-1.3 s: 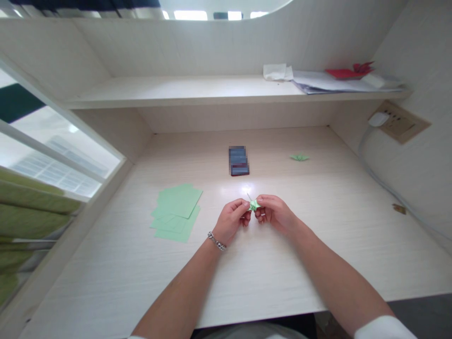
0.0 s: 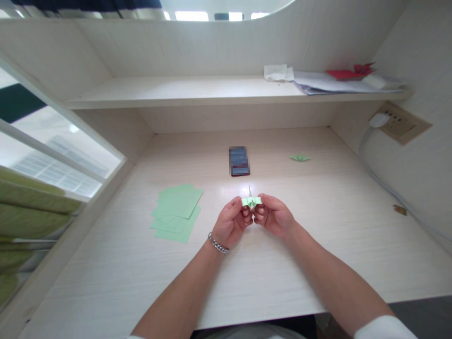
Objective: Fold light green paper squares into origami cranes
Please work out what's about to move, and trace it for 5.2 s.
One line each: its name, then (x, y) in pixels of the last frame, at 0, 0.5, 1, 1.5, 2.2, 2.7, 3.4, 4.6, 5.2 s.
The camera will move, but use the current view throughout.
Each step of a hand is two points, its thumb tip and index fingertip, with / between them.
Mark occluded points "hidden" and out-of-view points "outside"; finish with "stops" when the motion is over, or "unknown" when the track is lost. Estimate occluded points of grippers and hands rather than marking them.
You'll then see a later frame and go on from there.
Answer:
light green origami crane: (251, 202) (250, 201) (251, 199) (252, 195) (252, 196) (252, 195) (251, 194) (250, 195) (290, 170)
left hand: (241, 201)/(243, 210) (237, 199)/(238, 210) (234, 196)/(241, 207) (239, 198)/(242, 202) (237, 198)/(238, 202) (238, 198)/(239, 200) (242, 199)/(243, 201) (247, 203)/(246, 192) (249, 204)/(247, 191)
right hand: (261, 196)/(262, 209) (264, 192)/(264, 203) (267, 191)/(269, 201) (269, 189)/(268, 197) (268, 189)/(267, 194) (271, 185)/(269, 195) (258, 198)/(261, 191) (257, 200)/(254, 199) (295, 173)/(292, 175)

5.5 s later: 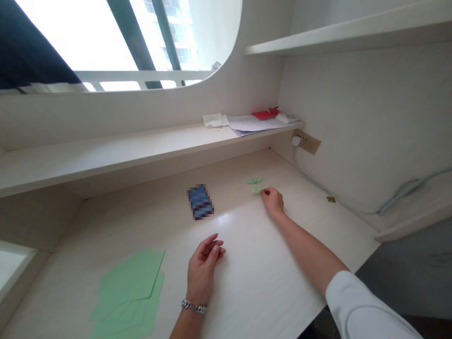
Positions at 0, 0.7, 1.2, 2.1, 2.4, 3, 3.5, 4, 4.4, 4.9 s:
light green paper square: (139, 275) (139, 275) (139, 275) (139, 275) (139, 275) (139, 275) (144, 276) (149, 264) (218, 247) (225, 251)
left hand: (219, 247)/(216, 236) (221, 247)/(220, 239) (221, 247)/(221, 240) (223, 246)/(221, 241) (205, 247)/(205, 243) (135, 282)/(117, 289) (138, 282)/(120, 286) (146, 268)/(146, 281) (211, 251)/(216, 257) (199, 257)/(198, 260)
right hand: (264, 191)/(263, 192) (262, 190)/(262, 192) (262, 191)/(262, 191) (230, 237)/(230, 240) (226, 241)/(227, 245) (227, 244)/(229, 246) (227, 244)/(230, 247) (228, 240)/(228, 244) (232, 234)/(232, 238) (236, 238)/(240, 241)

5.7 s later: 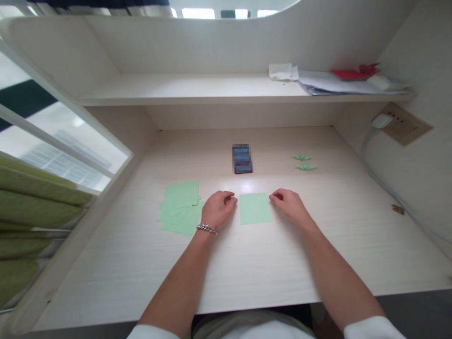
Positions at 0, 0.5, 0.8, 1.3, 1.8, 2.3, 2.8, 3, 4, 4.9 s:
light green paper square: (255, 208) (254, 210) (252, 208) (254, 201) (251, 191) (252, 194) (253, 198) stops
left hand: (236, 200)/(235, 196) (245, 206)/(241, 199) (244, 201)/(242, 194) (243, 196)/(237, 186) (243, 191)/(241, 191) (246, 194)/(244, 192) (245, 199)/(243, 196) stops
right hand: (272, 197)/(271, 199) (271, 197)/(270, 199) (273, 198)/(269, 196) (264, 208)/(258, 201) (260, 193)/(261, 192) (260, 191)/(261, 192) stops

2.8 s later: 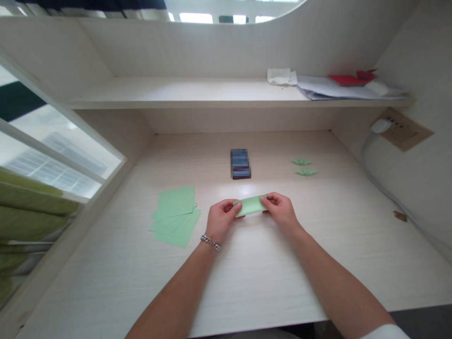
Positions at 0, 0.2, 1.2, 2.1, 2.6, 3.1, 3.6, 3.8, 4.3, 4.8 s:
left hand: (243, 206)/(241, 203) (243, 206)/(240, 203) (241, 205)/(241, 203) (241, 203)/(241, 204) (242, 203)/(241, 204) (244, 205)/(242, 203) (249, 211)/(246, 211) (249, 210)/(245, 211) (249, 210)/(245, 211) (251, 209)/(247, 208)
right hand: (261, 199)/(261, 201) (261, 200)/(261, 202) (261, 201)/(261, 202) (261, 201)/(261, 202) (262, 200)/(262, 202) (262, 199)/(262, 202) (261, 201)/(260, 203) (261, 201)/(261, 203) (261, 201)/(260, 203) (252, 212)/(256, 209)

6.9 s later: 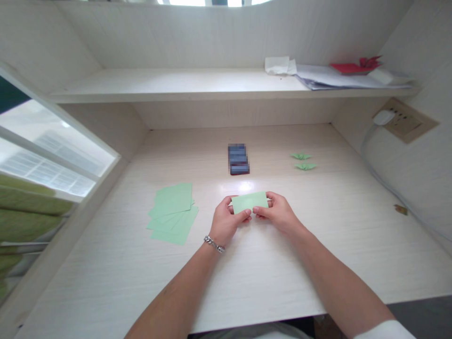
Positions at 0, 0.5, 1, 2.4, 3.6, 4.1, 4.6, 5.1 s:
light green paper square: (250, 202) (249, 199) (244, 204) (255, 225) (252, 213) (250, 219) (245, 223) (244, 224)
left hand: (252, 211)/(243, 200) (249, 209)/(240, 197) (245, 207)/(239, 195) (253, 215)/(252, 218) (250, 210)/(246, 212) (249, 210)/(250, 211) (248, 212)/(247, 208) (246, 212)/(247, 207)
right hand: (253, 210)/(256, 201) (262, 202)/(264, 192) (258, 204)/(254, 205) (259, 217)/(256, 220) (257, 207)/(258, 205) (255, 212)/(254, 206) (257, 212)/(252, 206) (259, 210)/(252, 205)

